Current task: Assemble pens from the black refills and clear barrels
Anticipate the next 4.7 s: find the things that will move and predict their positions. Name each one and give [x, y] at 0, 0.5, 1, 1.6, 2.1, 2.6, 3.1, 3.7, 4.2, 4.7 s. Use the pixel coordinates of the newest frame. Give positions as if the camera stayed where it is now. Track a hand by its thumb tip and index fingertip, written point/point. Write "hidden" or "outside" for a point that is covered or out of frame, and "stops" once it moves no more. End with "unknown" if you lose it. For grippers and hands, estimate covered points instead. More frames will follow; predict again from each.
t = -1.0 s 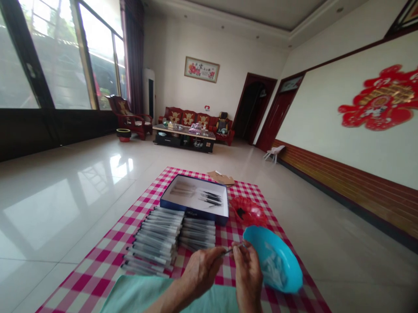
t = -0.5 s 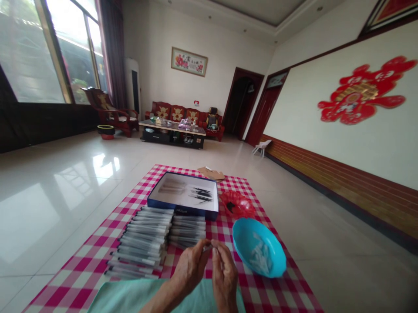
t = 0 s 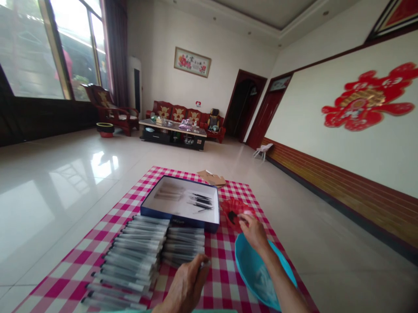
clear pen barrel: [201, 266] [201, 265] [200, 262] [201, 279] [198, 285] [193, 286] [191, 273] [189, 270] [192, 265] [193, 263]
small black end plug: hidden hidden [228, 223] [218, 274] [215, 282] [213, 284] [210, 273] [211, 273] [212, 268] [213, 269]
left hand: [206, 266]/[210, 268] [205, 266]/[209, 267] [205, 262]/[210, 263] [211, 283]/[221, 273] [208, 288]/[214, 285] [207, 286]/[210, 290] [205, 273]/[206, 276] [204, 274]/[206, 278] [205, 269]/[208, 272] [206, 271]/[209, 274]
right hand: [242, 221]/[236, 216] [232, 213]/[233, 210] [231, 222]/[226, 220] [222, 273]/[218, 266] [218, 283]/[215, 277] [217, 285]/[214, 287] [214, 272]/[210, 273] [212, 276]/[208, 273] [214, 273]/[210, 268] [215, 271]/[211, 272]

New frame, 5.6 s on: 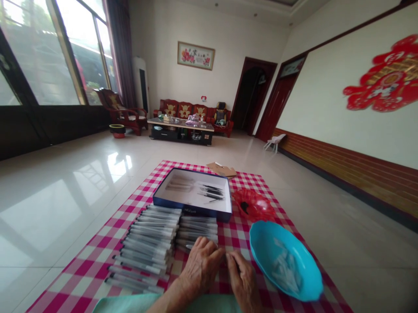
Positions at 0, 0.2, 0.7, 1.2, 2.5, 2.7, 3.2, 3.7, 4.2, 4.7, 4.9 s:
clear pen barrel: [207, 251] [207, 251] [206, 252] [206, 250] [218, 220] [212, 220] [207, 213] [213, 225] stops
left hand: [222, 258]/[225, 258] [222, 258]/[226, 256] [221, 258]/[225, 258] [222, 256]/[224, 258] [221, 229]/[222, 231] [214, 216]/[217, 222] [213, 214]/[214, 211] [219, 223]/[220, 220] [220, 225]/[223, 223] [219, 223]/[222, 214] [220, 225]/[224, 216]
right hand: [229, 255]/[224, 263] [229, 255]/[224, 254] [229, 256]/[224, 259] [229, 253]/[225, 258] [235, 229]/[226, 234] [231, 231]/[224, 233] [234, 228]/[225, 233] [273, 237]/[268, 236] [279, 242]/[275, 242] [237, 213]/[237, 207] [234, 214]/[234, 208]

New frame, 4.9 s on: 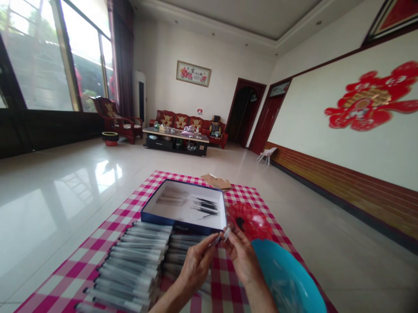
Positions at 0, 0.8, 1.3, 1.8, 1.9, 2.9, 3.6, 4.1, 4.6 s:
clear pen barrel: [209, 246] [201, 247] [200, 244] [200, 249] [200, 247] [204, 246] [202, 244] [192, 248] [193, 241]
translucent pen cap: [227, 233] [216, 238] [216, 241] [216, 246] [216, 245] [216, 238] [215, 238] [208, 248] [207, 242]
left hand: [214, 247]/[218, 236] [209, 244]/[213, 248] [206, 247]/[212, 242] [208, 251]/[213, 249] [207, 248]/[211, 249] [211, 244]/[212, 258] [207, 243]/[210, 244] [196, 248]/[200, 252] [193, 249]/[194, 255]
right hand: [229, 233]/[229, 226] [219, 236]/[218, 230] [218, 238]/[217, 236] [219, 243]/[220, 241] [218, 242]/[219, 240] [219, 235]/[214, 231] [223, 233]/[216, 227] [226, 233]/[220, 229] [210, 246]/[209, 240]

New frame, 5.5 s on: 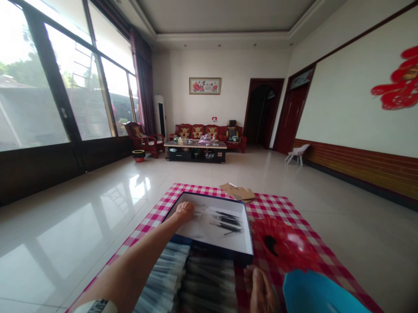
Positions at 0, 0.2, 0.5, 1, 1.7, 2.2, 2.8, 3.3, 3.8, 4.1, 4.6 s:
clear pen barrel: hidden hidden [193, 201] [188, 215] [182, 211] [211, 252] [219, 260] [215, 255] [212, 254] [213, 249] [213, 245]
black pen refill: hidden hidden hidden hidden [221, 222] [259, 234] [255, 242] [248, 243] [240, 238] [233, 241] [225, 238]
left hand: [197, 212]/[196, 207] [197, 212]/[196, 208] [199, 205]/[200, 202] [196, 218]/[198, 215] [186, 217]/[189, 210] [222, 254]/[230, 243] [229, 260]/[238, 257] [226, 256]/[233, 256] [223, 254]/[231, 252] [220, 248]/[227, 242] [218, 247]/[225, 237]
right hand: [256, 268]/[249, 269] [256, 268]/[248, 268] [256, 269]/[248, 268] [255, 263]/[250, 255] [225, 231]/[221, 235] [266, 230]/[275, 217] [262, 236]/[271, 225] [255, 237]/[261, 233] [245, 230]/[249, 227] [240, 234]/[236, 233] [235, 233]/[229, 234]

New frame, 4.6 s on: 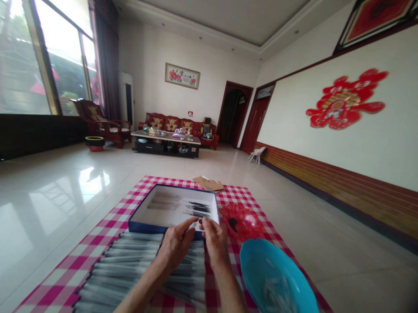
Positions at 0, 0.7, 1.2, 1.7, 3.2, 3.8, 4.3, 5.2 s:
clear pen barrel: [187, 228] [183, 227] [181, 226] [183, 224] [181, 228] [181, 229] [180, 230] [188, 212]
small black end plug: hidden hidden [212, 209] [197, 220] [195, 225] [195, 226] [195, 227] [205, 218]
left hand: [193, 228]/[198, 220] [187, 225]/[194, 218] [189, 224]/[194, 222] [190, 223]/[196, 220] [190, 227]/[192, 228] [191, 228]/[193, 230] [191, 229]/[193, 231] [187, 216]/[187, 229]
right hand: [207, 216]/[202, 218] [232, 217]/[233, 214] [213, 210]/[212, 207] [202, 220]/[200, 217] [196, 225]/[195, 222] [198, 224]/[196, 226] [198, 222]/[196, 231] [205, 214]/[200, 225]

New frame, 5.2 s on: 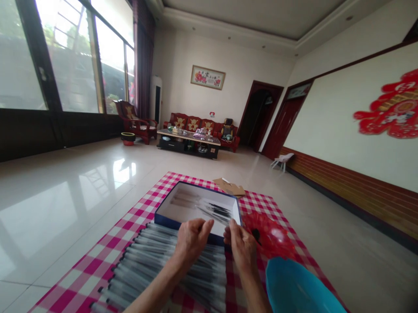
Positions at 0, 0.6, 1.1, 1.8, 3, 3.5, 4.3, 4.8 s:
clear pen barrel: [213, 216] [199, 214] [209, 218] [214, 228] [216, 241] [212, 240] [210, 233] [209, 248]
small black end plug: [230, 224] [210, 231] hidden hidden hidden hidden hidden hidden
translucent pen cap: hidden hidden hidden hidden [229, 232] [225, 232] [224, 227] [224, 251]
left hand: [212, 219]/[211, 233] [203, 210]/[205, 213] [214, 221]/[215, 223] [217, 230]/[220, 237] [228, 236]/[229, 250] [221, 235]/[222, 250] [214, 234]/[216, 236] [213, 249]/[213, 254]
right hand: [231, 220]/[224, 231] [215, 222]/[202, 240] [293, 270]/[286, 269] [284, 260]/[282, 260] [235, 228]/[229, 223] [229, 226]/[225, 222] [236, 225]/[232, 218] [247, 224]/[243, 221]

